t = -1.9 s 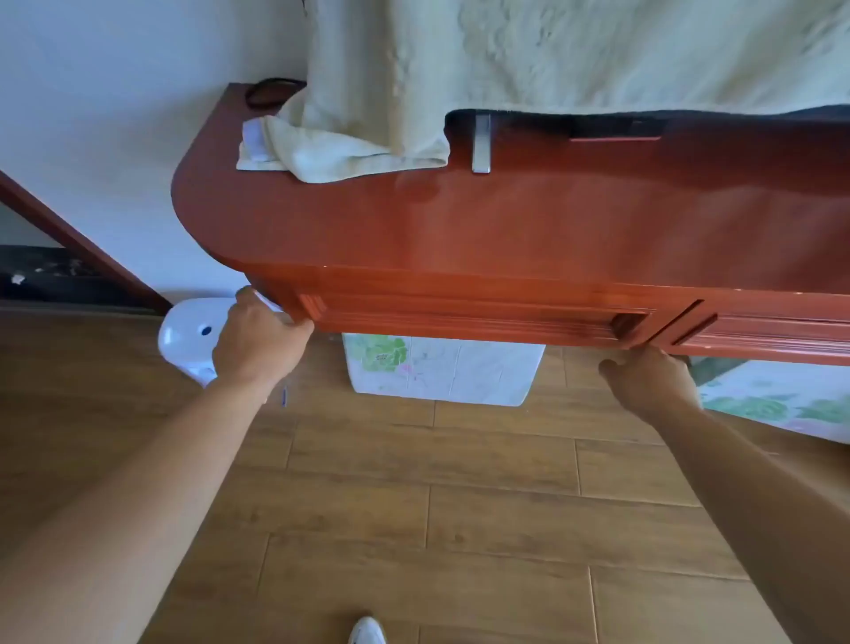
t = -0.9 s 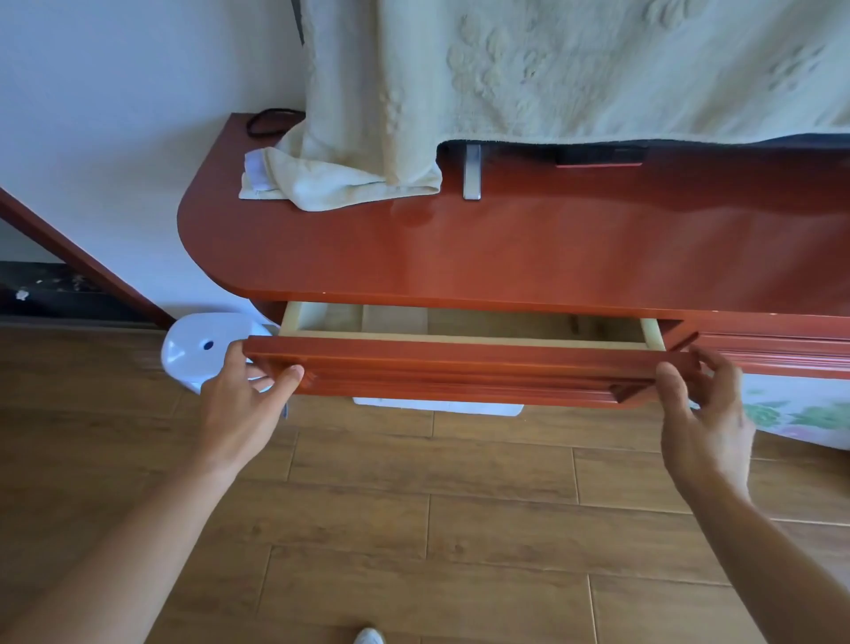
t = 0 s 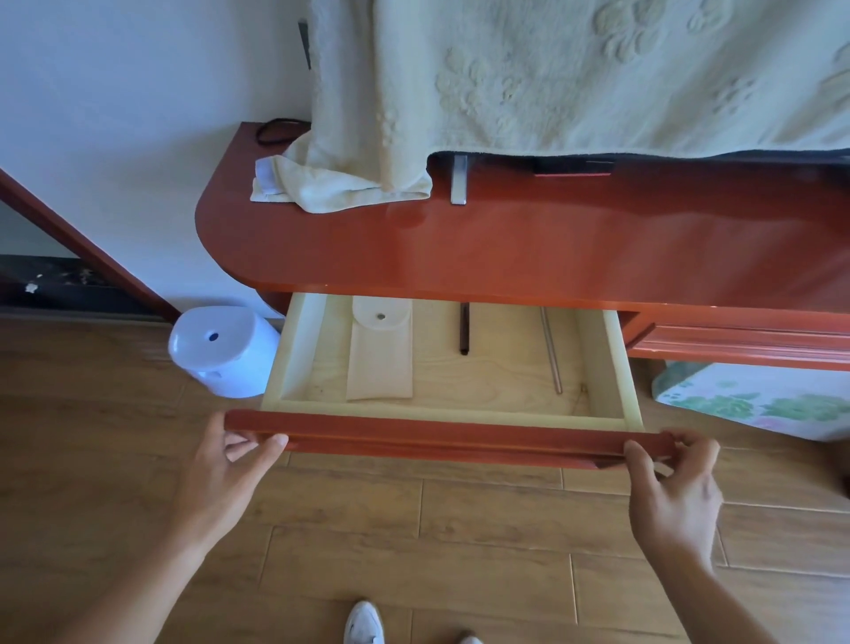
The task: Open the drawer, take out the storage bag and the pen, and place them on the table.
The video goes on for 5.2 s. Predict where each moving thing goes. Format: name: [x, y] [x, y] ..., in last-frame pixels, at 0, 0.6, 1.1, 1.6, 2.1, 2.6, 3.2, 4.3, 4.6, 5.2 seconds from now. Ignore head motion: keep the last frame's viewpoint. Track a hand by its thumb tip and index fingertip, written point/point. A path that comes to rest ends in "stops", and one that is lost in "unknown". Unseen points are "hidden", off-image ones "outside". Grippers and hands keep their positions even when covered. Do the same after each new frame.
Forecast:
red wooden drawer: [449, 437] [442, 459] [439, 478] [440, 487] [443, 499] stops
cream snap storage pouch: [381, 345] [381, 345] [381, 345] [381, 345] [381, 345] [369, 374] [362, 377] [400, 229] stops
left hand: [286, 440]/[264, 414] [278, 463]/[245, 443] [275, 481]/[234, 462] [280, 494]/[235, 468] [315, 386]/[315, 369] [355, 379]/[340, 385] [345, 381]/[332, 364] [381, 238]/[375, 221] [381, 237]/[375, 224] [462, 324]/[459, 328]
right hand: [634, 445]/[657, 432] [639, 468]/[667, 462] [643, 490]/[674, 484] [645, 505]/[676, 497] [531, 379]/[534, 372] [400, 379]/[415, 381] [396, 377]/[408, 368] [431, 238]/[440, 242] [428, 239]/[437, 245] [557, 288]/[556, 293]

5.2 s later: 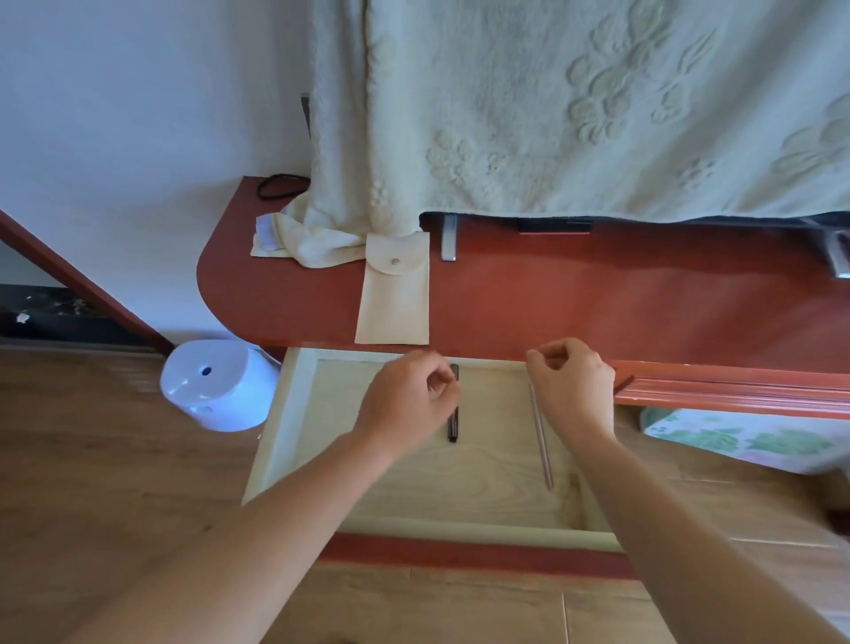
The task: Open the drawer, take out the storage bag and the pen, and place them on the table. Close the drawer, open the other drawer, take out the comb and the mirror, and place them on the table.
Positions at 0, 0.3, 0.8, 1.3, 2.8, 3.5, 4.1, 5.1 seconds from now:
red wooden drawer: [445, 555] [445, 555] [445, 555] [445, 555] [445, 555] [445, 555] [444, 551] [444, 463]
thick dark pen: [454, 404] [457, 401] [454, 395] [478, 430] [477, 282] [475, 292] stops
thin white pen: [541, 432] [544, 427] [538, 415] [545, 442] [548, 289] stops
left hand: [452, 383]/[449, 387] [457, 404]/[451, 410] [455, 406]/[445, 406] [480, 438]/[463, 442] [489, 293]/[467, 292] [413, 434]/[407, 404] [283, 564]/[275, 524] [297, 459]/[283, 435]
right hand: [541, 348]/[541, 352] [550, 427]/[554, 440] [555, 439]/[543, 436] [553, 456]/[561, 463] [549, 296]/[559, 305] [572, 436]/[580, 408] [616, 599]/[637, 544] [602, 481]/[614, 456]

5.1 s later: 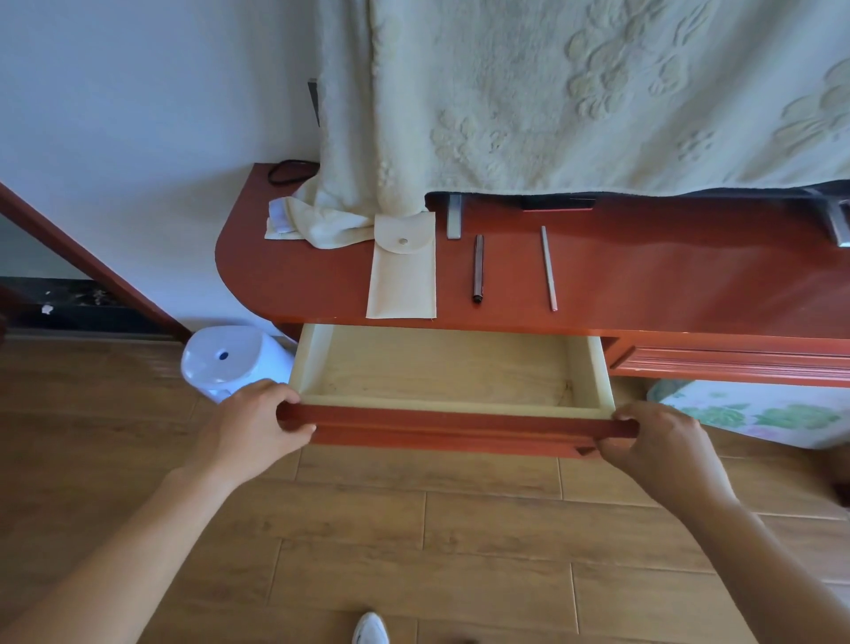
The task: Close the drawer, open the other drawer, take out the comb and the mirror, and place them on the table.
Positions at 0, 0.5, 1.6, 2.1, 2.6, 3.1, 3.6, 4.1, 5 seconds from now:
red wooden drawer: [452, 430] [452, 389] [455, 358] [453, 353] [450, 349] [440, 349] stops
left hand: [315, 425]/[301, 404] [324, 379]/[308, 361] [332, 349]/[307, 329] [335, 338]/[308, 341] [335, 333]/[314, 340] [354, 354]/[335, 348] [452, 368]/[435, 360] [562, 362]/[544, 349] [687, 371]/[682, 366]
right hand: [601, 443]/[613, 420] [592, 396]/[607, 370] [591, 361]/[618, 347] [589, 349]/[615, 357] [595, 350]/[607, 351] [600, 357]/[614, 352] [666, 370]/[678, 369] [810, 417]/[839, 419] outside

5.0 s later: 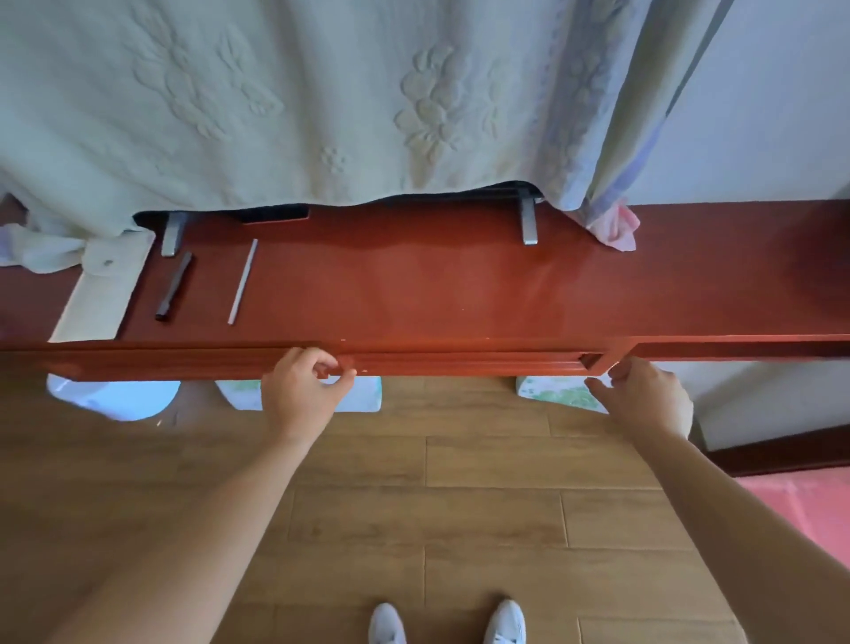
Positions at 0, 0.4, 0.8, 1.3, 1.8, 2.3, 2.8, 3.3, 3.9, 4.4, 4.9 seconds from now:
red wooden drawer: [471, 363] [471, 363] [470, 362] [470, 361] [470, 380] [471, 404] [467, 444] [472, 491] [483, 497] stops
left hand: [353, 375]/[337, 373] [345, 385]/[331, 384] [352, 369]/[340, 378] [357, 368]/[358, 370] [351, 402]/[352, 400] [353, 427]/[351, 428] [331, 497]/[341, 470] [339, 506]/[340, 501] [272, 425]/[261, 409] [436, 389]/[394, 371] [448, 393]/[398, 373]
right hand: [592, 380]/[612, 380] [588, 381]/[617, 371] [592, 364]/[615, 364] [582, 356]/[608, 364] [591, 388]/[622, 392] [600, 413]/[632, 415] [609, 454]/[641, 456] [622, 506]/[650, 502] [677, 418]/[676, 404] [513, 387]/[546, 386] [513, 400]/[534, 388]

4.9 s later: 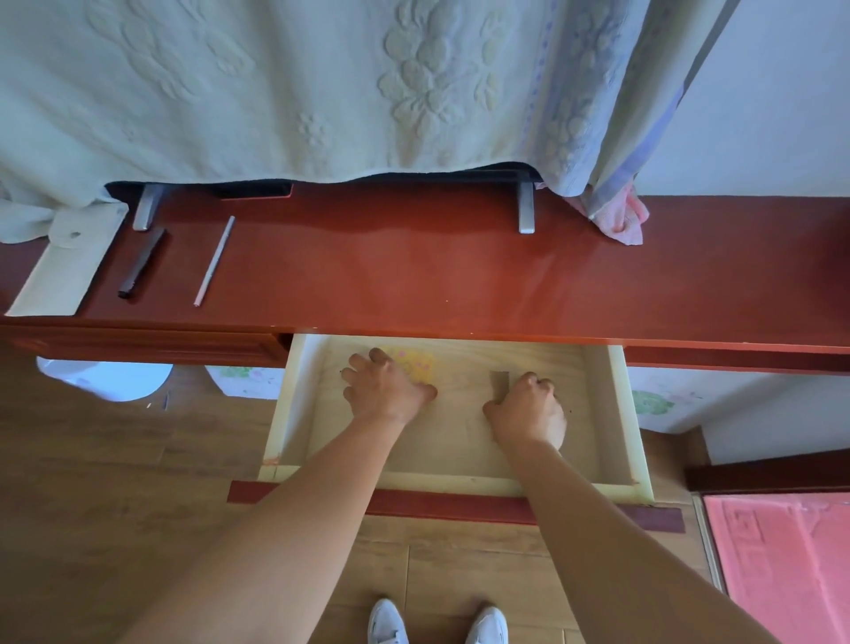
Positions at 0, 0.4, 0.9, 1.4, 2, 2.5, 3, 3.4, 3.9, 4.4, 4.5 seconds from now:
yellow hand mirror: [410, 372] [407, 377] [416, 378] [446, 398] [388, 241] [388, 240] [386, 238] [375, 249] stops
cream comb: [501, 393] [491, 397] [511, 420] [537, 407] [510, 275] [494, 269] stops
left hand: [431, 390]/[380, 366] [434, 396]/[382, 369] [434, 405]/[399, 356] [454, 430]/[427, 381] [415, 254]/[365, 237] [413, 246]/[362, 236] [412, 236]/[356, 229] [397, 268]/[372, 241] [380, 443]/[362, 394] [332, 520]/[322, 472] [323, 498]/[316, 461]
right hand: [501, 401]/[525, 390] [501, 410]/[514, 392] [511, 406]/[511, 392] [532, 389]/[534, 377] [516, 263]/[525, 255] [501, 258]/[513, 264] [500, 254]/[516, 261] [513, 266]/[523, 267] [525, 430]/[540, 388] [573, 563]/[601, 502] [583, 548]/[611, 492]

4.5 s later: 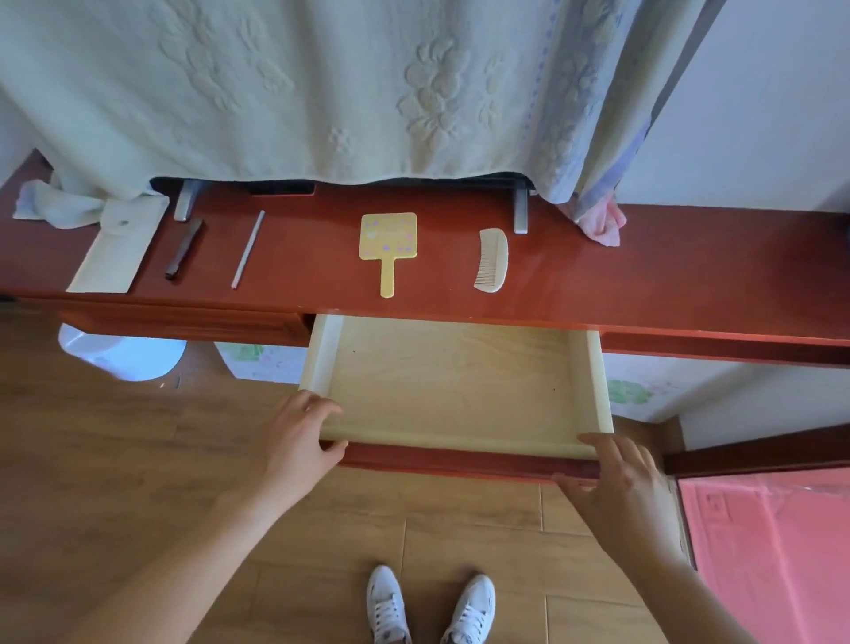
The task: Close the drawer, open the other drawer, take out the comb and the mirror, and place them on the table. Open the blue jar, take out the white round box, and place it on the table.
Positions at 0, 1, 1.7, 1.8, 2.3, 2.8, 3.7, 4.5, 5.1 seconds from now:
red wooden drawer: [454, 462] [454, 402] [457, 361] [456, 357] [458, 348] [460, 353] [460, 353] [460, 353] hidden
left hand: [342, 453]/[336, 423] [361, 394]/[344, 381] [368, 346]/[332, 341] [370, 341]/[333, 336] [371, 321]/[345, 331] [390, 328]/[364, 329] [592, 264]/[583, 222] outside outside
right hand: [557, 497]/[581, 452] [548, 406]/[588, 389] [547, 358]/[596, 355] [548, 353]/[597, 352] [547, 330]/[578, 347] [563, 330]/[591, 337] [801, 323]/[841, 313] outside outside

